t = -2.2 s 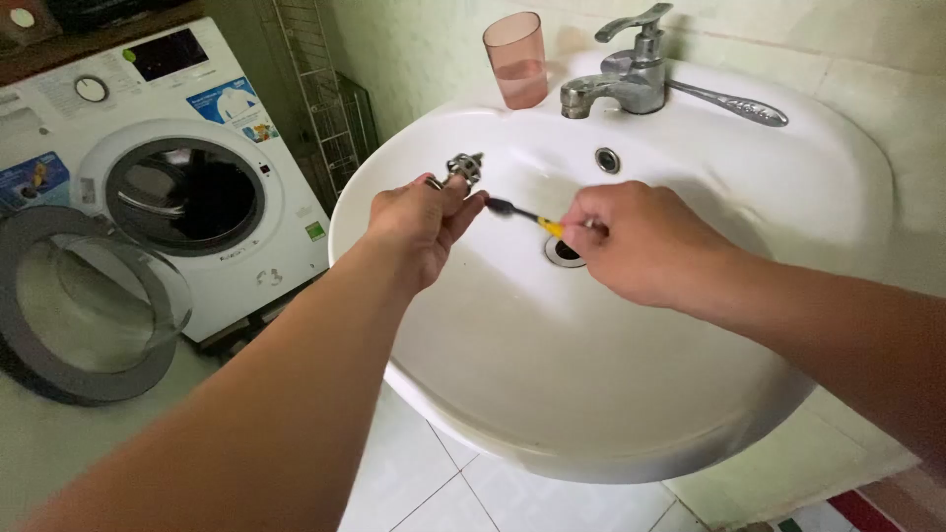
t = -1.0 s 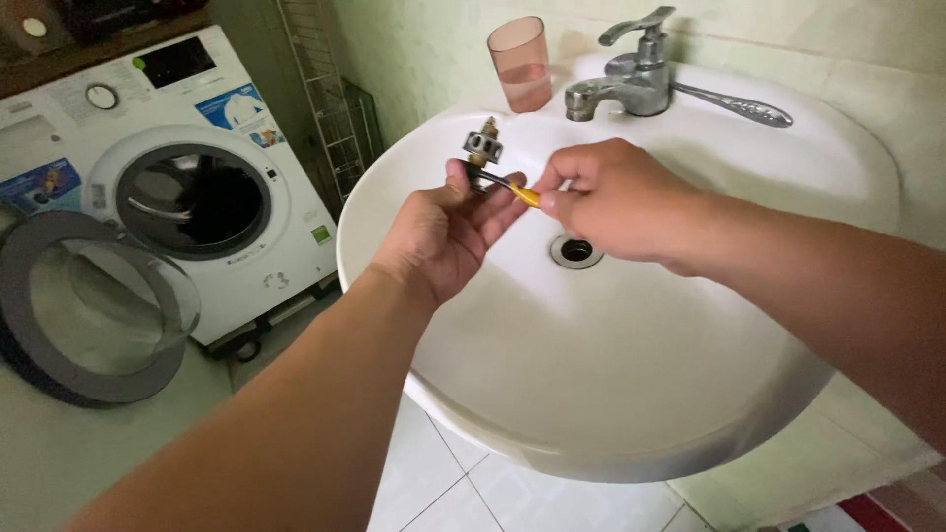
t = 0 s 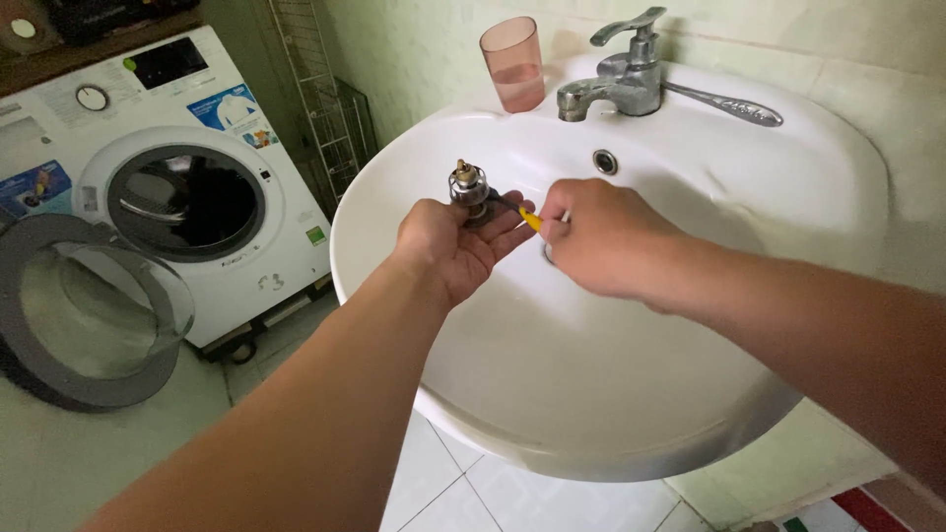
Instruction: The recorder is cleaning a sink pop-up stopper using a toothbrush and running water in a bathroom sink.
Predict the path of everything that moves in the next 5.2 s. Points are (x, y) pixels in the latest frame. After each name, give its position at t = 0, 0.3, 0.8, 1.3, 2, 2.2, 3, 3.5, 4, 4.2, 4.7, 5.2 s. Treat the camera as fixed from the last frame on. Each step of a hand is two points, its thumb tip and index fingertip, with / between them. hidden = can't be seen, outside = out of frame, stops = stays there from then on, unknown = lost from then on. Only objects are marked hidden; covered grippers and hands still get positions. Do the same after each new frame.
metal pop-up sink stopper: (470, 192) (449, 191) (444, 204) (463, 213) (452, 199) (478, 214) (558, 196) (562, 182) (569, 183) (568, 186) (552, 192) (550, 189)
yellow and black toothbrush: (541, 225) (529, 242) (538, 256) (539, 211) (558, 256) (548, 230) (628, 23) (628, 29) (637, 31) (649, 54) (620, 181) (586, 157)
chrome faucet lever: (628, 25) (628, 25) (628, 25) (628, 25) (628, 25) (628, 25) (641, 21) (647, 19) (653, 22) (651, 26) (643, 34) (643, 34)
left hand: (459, 204)/(497, 196) (445, 211)/(477, 200) (439, 226)/(474, 210) (452, 229)/(483, 224) (429, 207)/(461, 213) (453, 212)/(477, 218) (533, 161)/(566, 173) (539, 157)/(566, 167) (546, 171)/(577, 167) (563, 155)/(579, 171) (537, 147)/(561, 149) (544, 147)/(558, 168)
right hand: (551, 241)/(546, 235) (545, 250)/(538, 257) (548, 264)/(542, 279) (556, 215)/(548, 222) (569, 260)/(570, 269) (554, 233)/(561, 240) (600, 38)/(632, 83) (603, 48)/(644, 84) (612, 55)/(651, 90) (611, 57)/(651, 113) (634, 183)/(644, 201) (591, 169)/(587, 167)

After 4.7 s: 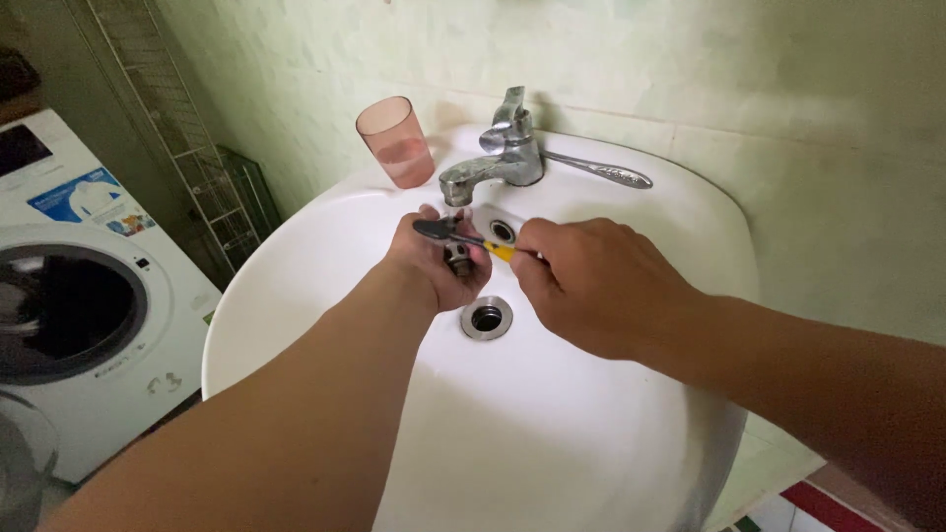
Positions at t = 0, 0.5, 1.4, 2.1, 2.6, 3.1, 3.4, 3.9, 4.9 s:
metal pop-up sink stopper: (458, 254) (455, 252) (433, 261) (462, 258) (476, 277) (442, 283) (417, 323) (365, 321) (372, 332)
yellow and black toothbrush: (510, 256) (479, 226) (455, 226) (511, 138) (495, 141) (463, 184) (448, 260) (428, 297) (438, 316)
chrome faucet lever: (506, 118) (506, 118) (506, 118) (499, 113) (504, 109) (494, 102) stops
left hand: (435, 213)/(458, 214) (442, 212)/(459, 232) (429, 227)/(444, 229) (462, 221)/(478, 237) (513, 229)/(503, 244) (428, 226)/(462, 249) (433, 292)/(424, 296) (396, 335)/(362, 299) (386, 349)/(372, 313)
right hand: (522, 258)/(536, 270) (485, 239)/(483, 235) (454, 236)/(452, 233) (488, 148)/(519, 98) (482, 137)/(496, 145) (454, 182)/(452, 189) (444, 265)/(422, 234) (433, 304)/(431, 323) (435, 317)/(446, 341)

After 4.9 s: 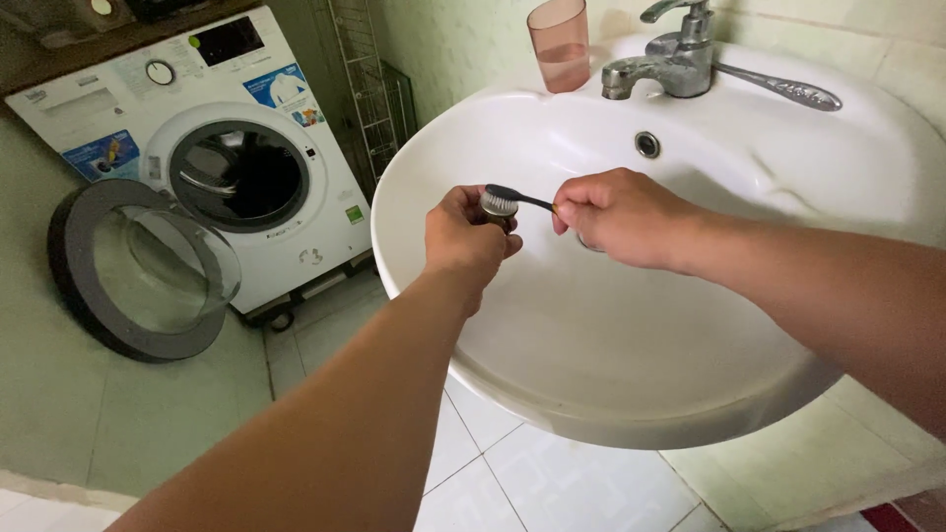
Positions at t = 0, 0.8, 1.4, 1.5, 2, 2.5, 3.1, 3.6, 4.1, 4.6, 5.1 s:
metal pop-up sink stopper: (498, 219) (500, 209) (478, 202) (492, 204) (485, 203) (471, 206) (483, 208) (498, 182) (517, 180) (517, 175) (502, 171)
yellow and black toothbrush: (565, 213) (568, 203) (581, 219) (571, 187) (554, 212) (567, 193) (573, 204) (587, 177) (572, 187) (579, 181) (609, 202)
left hand: (509, 235)/(501, 203) (521, 223)/(501, 213) (475, 198)/(487, 198) (486, 196)/(501, 205) (462, 197)/(499, 195) (460, 208)/(476, 204) (468, 190)/(484, 209) (477, 177)/(503, 165) (490, 169)/(518, 185) (492, 160)/(519, 180) (474, 155)/(497, 179)
right hand: (562, 211)/(565, 239) (562, 206)/(564, 220) (580, 220)/(579, 234) (576, 194)/(567, 209) (552, 217)/(557, 239) (568, 198)/(564, 219) (570, 201)/(570, 226) (589, 179)/(597, 184) (570, 186)/(583, 191) (580, 182)/(593, 188) (610, 205)/(618, 219)

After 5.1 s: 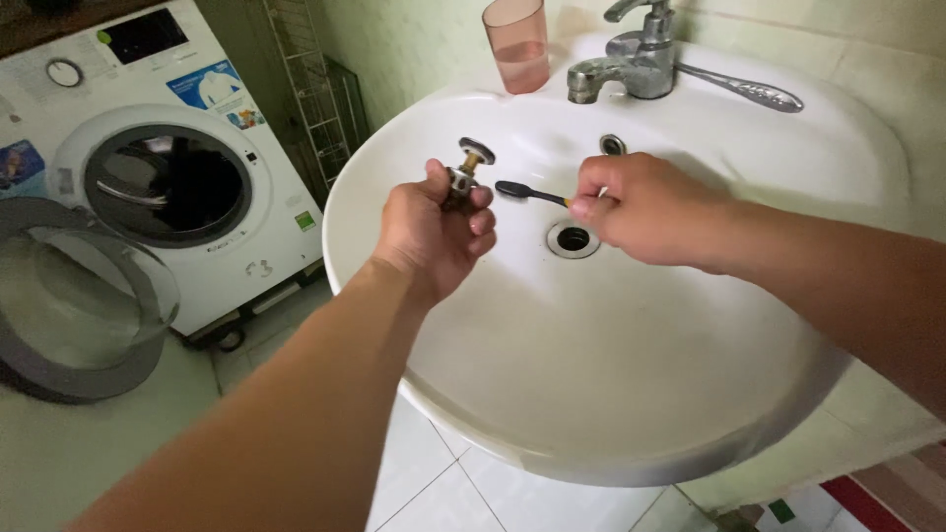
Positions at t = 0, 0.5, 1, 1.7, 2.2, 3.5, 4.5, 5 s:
metal pop-up sink stopper: (464, 174) (460, 176) (468, 164) (459, 171) (478, 174) (494, 194) (573, 187) (582, 178)
yellow and black toothbrush: (575, 204) (579, 163) (570, 177) (555, 179) (550, 191) (603, 104) (680, 21) (673, 145)
chrome faucet lever: (633, 6) (633, 6) (633, 6) (633, 6) (633, 6) (633, 6) (650, 12) (655, 24)
left hand: (433, 158)/(459, 183) (423, 167)/(453, 189) (447, 144)/(453, 177) (442, 149)/(450, 178) (453, 140)/(479, 170) (467, 170)/(499, 183) (553, 160)/(586, 165) (573, 147)/(598, 143)
right hand: (576, 207)/(584, 220) (578, 169)/(589, 187) (571, 171)/(569, 199) (552, 177)/(551, 196) (541, 185)/(538, 202) (560, 114)/(608, 134) (635, 24)/(648, 67) (675, 124)/(670, 143)

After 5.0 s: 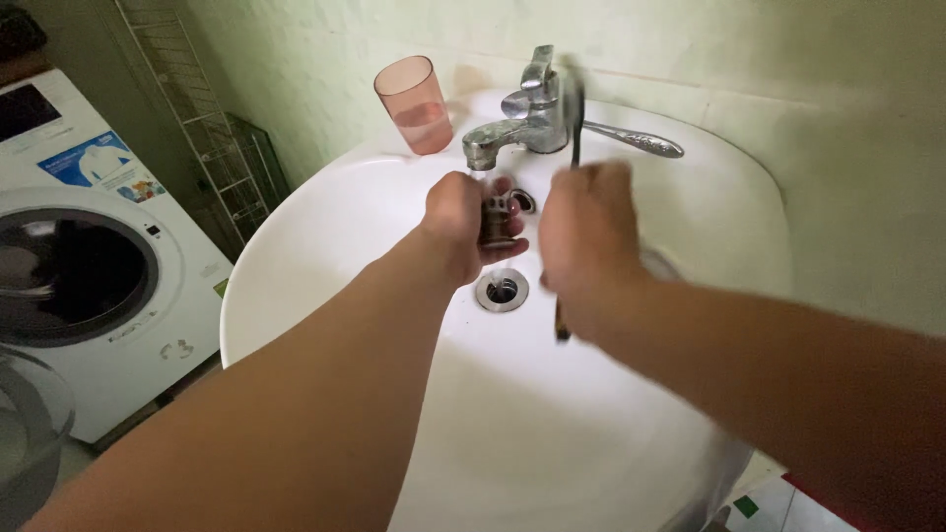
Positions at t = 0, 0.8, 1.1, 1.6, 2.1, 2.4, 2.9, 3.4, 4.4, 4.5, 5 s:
metal pop-up sink stopper: (497, 222) (465, 238) (489, 274) (478, 280) (355, 276) (363, 288) (415, 271) (463, 256) (499, 243) (483, 245) (467, 237)
yellow and black toothbrush: (571, 192) (508, 268) (560, 256) (526, 343) (508, 313) (475, 322) (536, 296) (553, 287) (544, 265) (538, 286) (542, 272)
left hand: (484, 193)/(507, 187) (445, 172)/(473, 199) (508, 233)/(502, 237) (522, 226)/(504, 245) (342, 231)/(337, 229) (360, 267)/(349, 258) (398, 271)/(404, 273) (477, 279)/(479, 242) (504, 231)/(512, 213) (486, 236)/(496, 222) (467, 226)/(453, 202)
right hand: (568, 174)/(568, 189) (496, 249)/(484, 270) (537, 244)/(540, 256) (518, 344)/(531, 359) (504, 340)/(518, 332) (500, 350)/(482, 312) (547, 303)/(556, 311) (577, 310)/(580, 330) (551, 283)/(543, 283) (547, 294)/(540, 295) (551, 296)/(556, 312)

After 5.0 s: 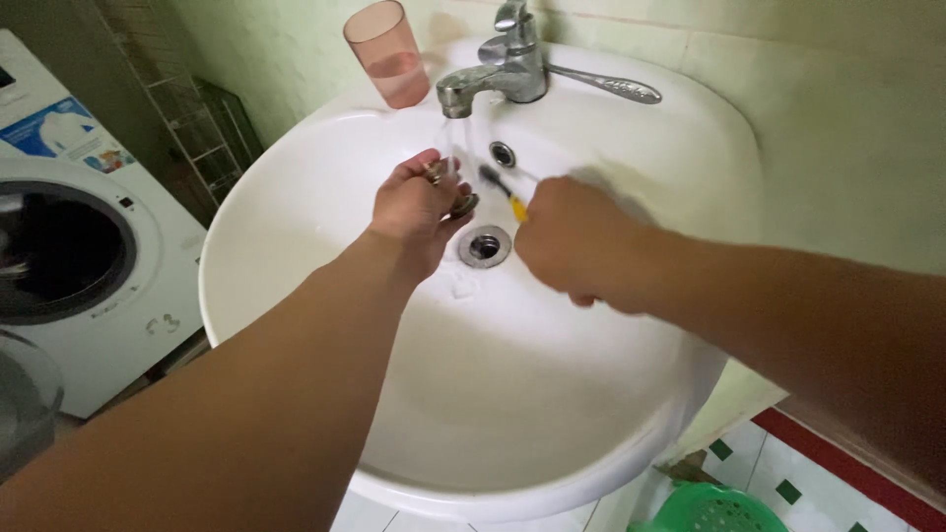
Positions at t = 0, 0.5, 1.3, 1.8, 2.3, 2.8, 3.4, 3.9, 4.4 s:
metal pop-up sink stopper: (451, 192) (459, 180) (471, 190) (468, 198) (456, 206) (470, 202) (445, 195) (450, 204) (475, 196)
yellow and black toothbrush: (528, 222) (509, 218) (498, 240) (504, 223) (509, 211) (511, 211) (508, 220) (516, 221) (517, 197)
left hand: (450, 180)/(435, 156) (467, 179)/(452, 148) (473, 185)/(457, 162) (472, 177)/(464, 175) (447, 188)/(443, 180) (467, 218)/(468, 197) (443, 212)/(445, 198) (447, 209)/(449, 202) (469, 200)/(470, 209)
right hand: (537, 246)/(543, 262) (509, 240)/(529, 238) (509, 265)/(522, 272) (512, 239)/(518, 260) (524, 236)/(512, 244) (529, 229)/(516, 236) (533, 239)/(521, 239) (545, 245)/(543, 237) (545, 227)/(537, 204)

